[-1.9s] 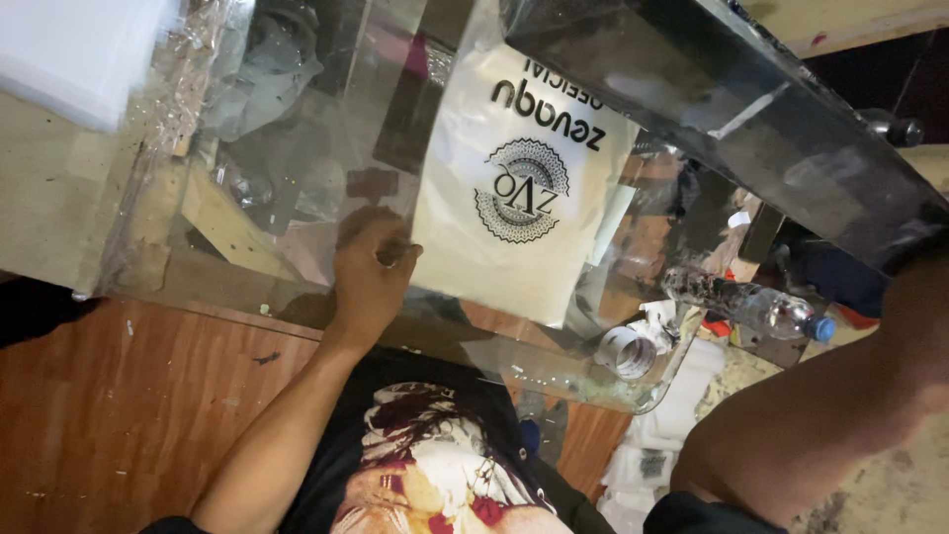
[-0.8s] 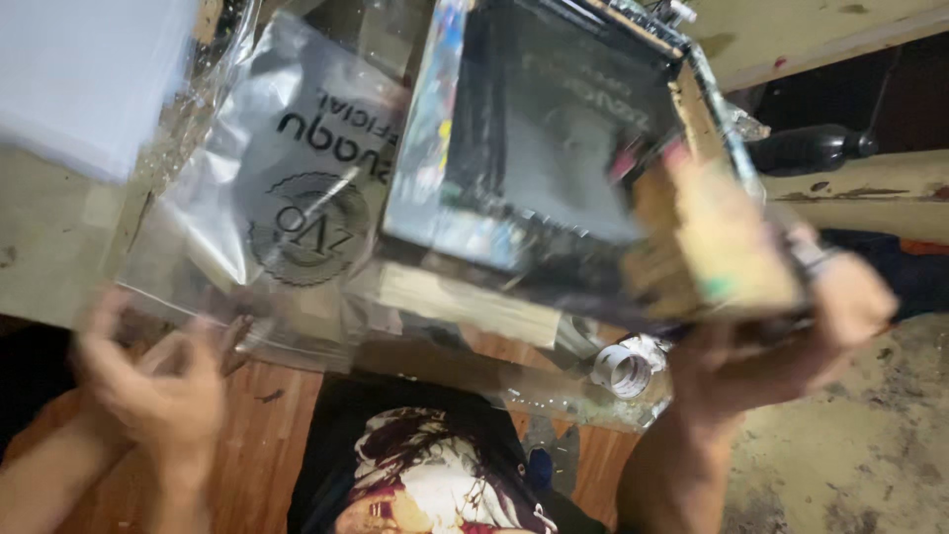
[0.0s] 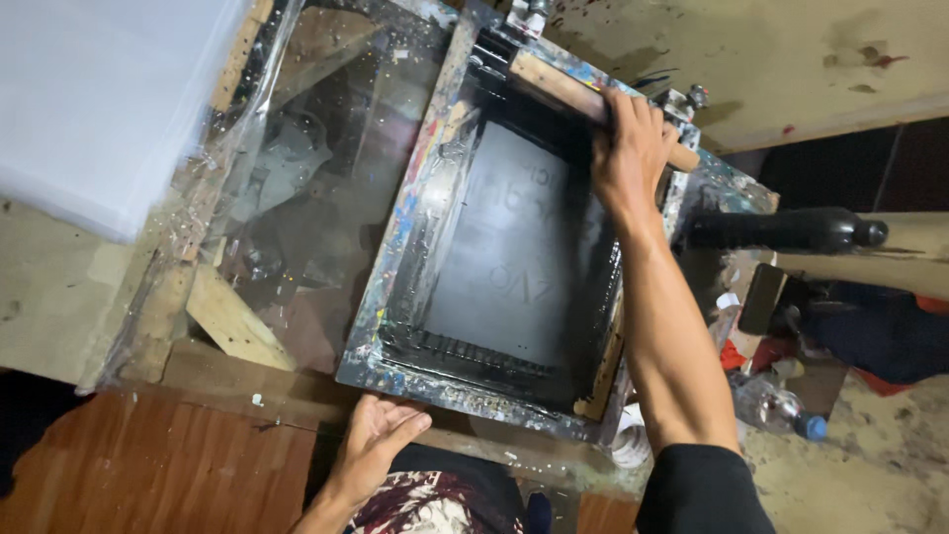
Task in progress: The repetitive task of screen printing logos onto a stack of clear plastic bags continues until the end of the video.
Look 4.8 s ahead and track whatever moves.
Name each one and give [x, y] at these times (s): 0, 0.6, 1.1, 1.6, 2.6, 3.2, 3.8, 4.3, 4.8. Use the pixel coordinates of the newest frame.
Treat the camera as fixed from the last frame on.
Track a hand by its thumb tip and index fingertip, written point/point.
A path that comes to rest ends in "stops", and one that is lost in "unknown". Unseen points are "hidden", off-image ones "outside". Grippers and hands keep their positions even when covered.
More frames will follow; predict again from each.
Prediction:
paint-spattered screen printing frame: [519, 230] [528, 244] [525, 239] [516, 237] hidden hidden [598, 251] [536, 259] [533, 248]
wooden-handled squeegee: [593, 111] [517, 354] [529, 306] [583, 140] hidden hidden [811, 277] [559, 391] [556, 260]
clear plastic bag: hidden hidden hidden hidden [490, 290] [491, 290] [261, 249] [240, 265] hidden
left hand: [422, 420]/[396, 415] [412, 406]/[397, 396] [419, 390]/[418, 392] [413, 396]/[419, 404] [394, 350]/[373, 308] [420, 353]/[419, 342] [140, 340]/[95, 324] [430, 468]/[406, 425] [419, 434]/[386, 416]
right hand: [598, 139]/[602, 99] [527, 360]/[520, 332] [528, 330]/[530, 289] [570, 170]/[585, 112] unknown

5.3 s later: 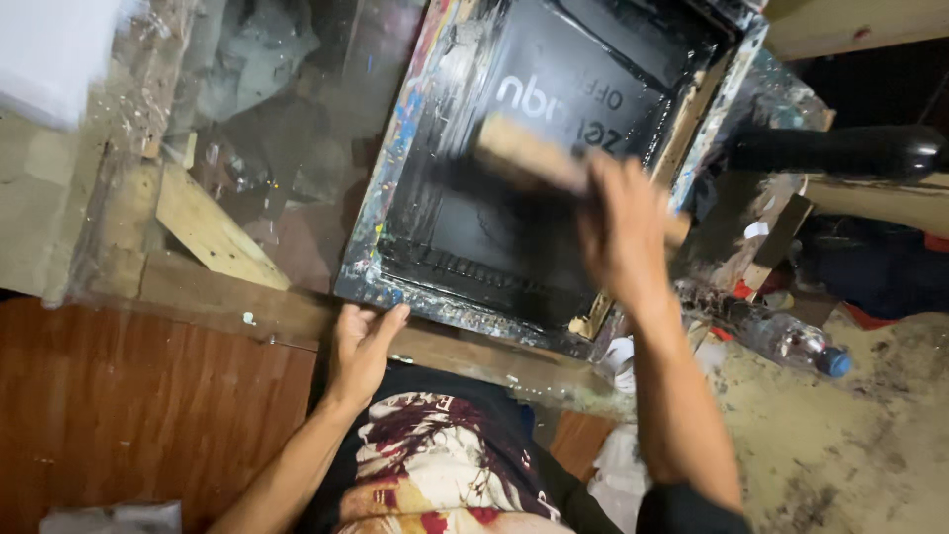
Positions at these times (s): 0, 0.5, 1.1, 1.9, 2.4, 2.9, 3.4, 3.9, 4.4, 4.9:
paint-spattered screen printing frame: [541, 156] [543, 144] [536, 141] hidden hidden hidden [616, 174] [556, 141] [542, 156] [547, 149]
wooden-handled squeegee: [575, 181] [533, 255] [628, 16] hidden hidden hidden [780, 302] [628, 196] [631, 33] [534, 272]
clear plastic bag: hidden hidden hidden [503, 234] [506, 197] [513, 207] [259, 173] hidden hidden hidden
left hand: [396, 313]/[383, 300] [401, 314]/[386, 301] [407, 313]/[397, 329] [415, 286]/[380, 231] [406, 259]/[406, 252] [378, 270]/[384, 246] [226, 352]/[131, 316] [427, 362]/[403, 340] [422, 348]/[389, 342] [407, 321]/[391, 301]
right hand: [580, 214]/[582, 161] [534, 280]/[542, 233] [618, 65]/outside unknown

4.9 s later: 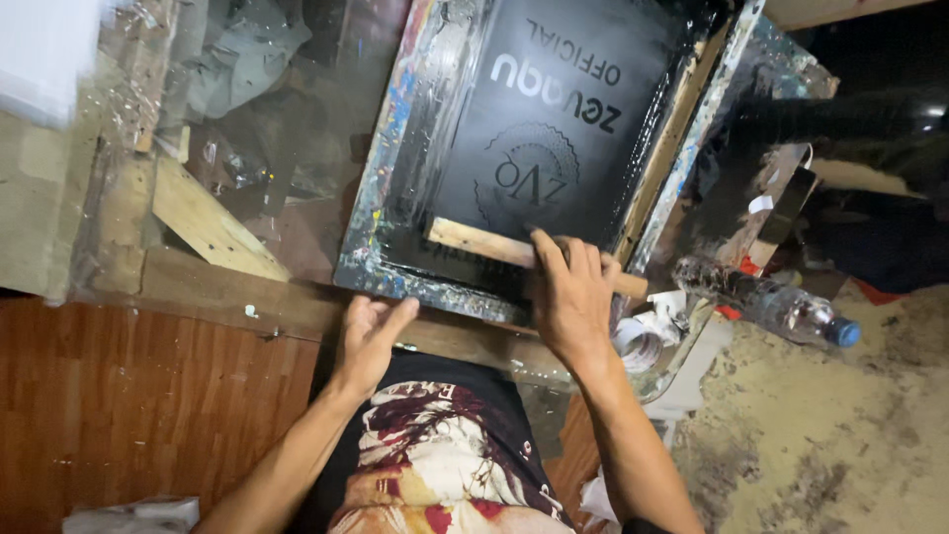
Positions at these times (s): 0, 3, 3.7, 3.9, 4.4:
paint-spattered screen printing frame: [541, 133] [707, 90] [648, 121] [605, 143] [557, 151]
wooden-handled squeegee: [531, 258] outside [915, 143] [772, 253] [563, 298]
clear plastic bag: hidden [509, 172] [229, 122] [118, 108] [131, 122]
left hand: [406, 313]/[390, 294] [420, 259]/[405, 252] [48, 253]/outside outside [432, 378]/[387, 356]
right hand: [536, 278]/[536, 233] outside [926, 233]/outside [833, 305]/[890, 312] [582, 322]/[583, 287]

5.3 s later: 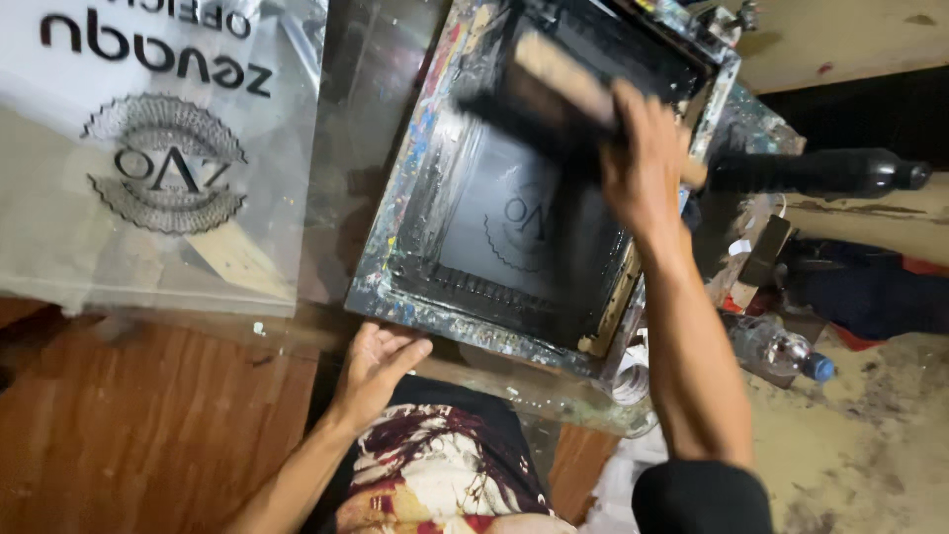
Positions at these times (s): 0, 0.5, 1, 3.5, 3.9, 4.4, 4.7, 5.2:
paint-spattered screen printing frame: [541, 178] [538, 169] [543, 173] hidden hidden hidden hidden [548, 141]
wooden-handled squeegee: [601, 111] [529, 270] [593, 103] hidden hidden hidden hidden [599, 298]
clear plastic bag: hidden hidden hidden [495, 219] outside outside outside hidden
left hand: [417, 354]/[396, 323] [416, 341]/[400, 323] [418, 330]/[389, 354] [398, 282]/[419, 238] outside outside outside [444, 377]/[435, 326]
right hand: [603, 149]/[615, 88] [526, 293]/[523, 254] [588, 127]/[601, 78] unknown

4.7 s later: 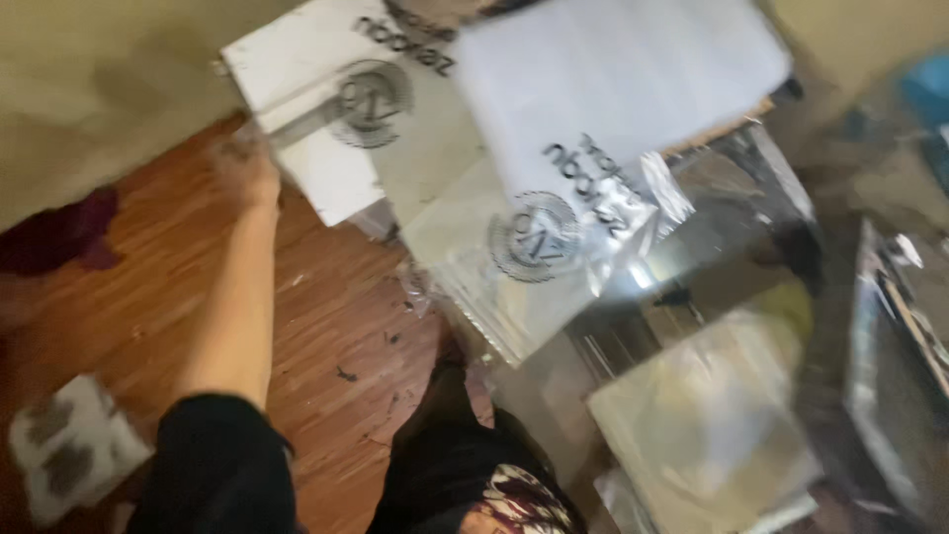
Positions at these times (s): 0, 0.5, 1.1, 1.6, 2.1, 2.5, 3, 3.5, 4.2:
paint-spattered screen printing frame: hidden [803, 379] [731, 366] [740, 366] [727, 371] [725, 373] [736, 370] [748, 374] [901, 433]
wooden-handled squeegee: hidden [796, 508] [890, 324] [814, 376] [721, 459] [692, 446] [791, 376] [840, 384] outside
clear plastic bag: [704, 423] hidden hidden hidden hidden hidden hidden hidden [678, 414]
left hand: [257, 131]/[230, 132] [632, 485]/[635, 443] [586, 437]/[562, 427] [592, 437]/[568, 426] [572, 422]/[561, 405] [571, 418]/[559, 402] [585, 425]/[575, 429] [611, 441]/[575, 439] [624, 401]/[616, 357]

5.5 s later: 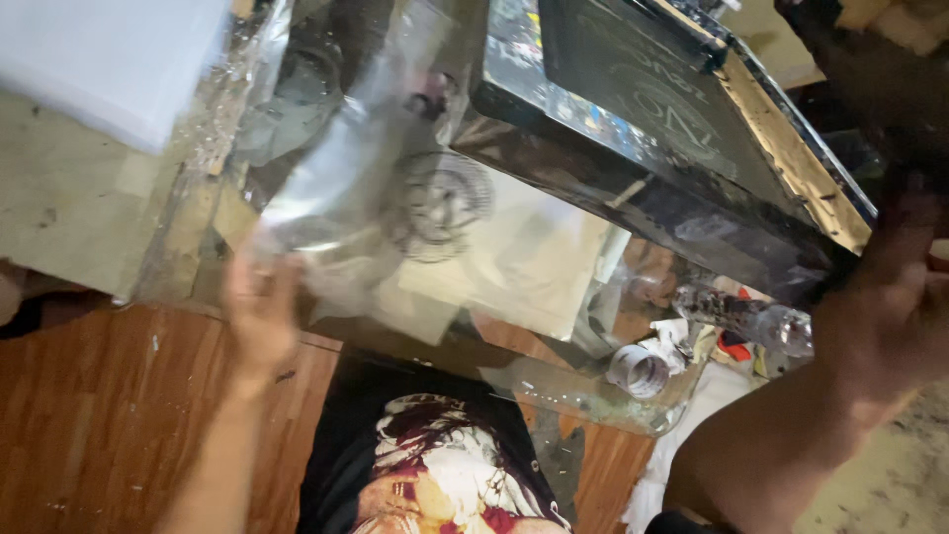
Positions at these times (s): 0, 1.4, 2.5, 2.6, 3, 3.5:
paint-spattered screen printing frame: [667, 126] [543, 169] stops
wooden-handled squeegee: [882, 67] [610, 3] [548, 307] [540, 308] [598, 130] [562, 224]
clear plastic bag: [378, 193] [151, 174] hidden hidden hidden hidden
left hand: [288, 258]/[264, 219] [439, 340]/[417, 335] [425, 349]/[408, 314] [424, 350]/[406, 314] [427, 342]/[405, 320] [424, 335]/[406, 313]
right hand: [929, 201]/[878, 253] [607, 38]/outside [563, 324]/[557, 290] [555, 328]/[549, 293] [601, 155]/[603, 114] [576, 248]/[572, 204]

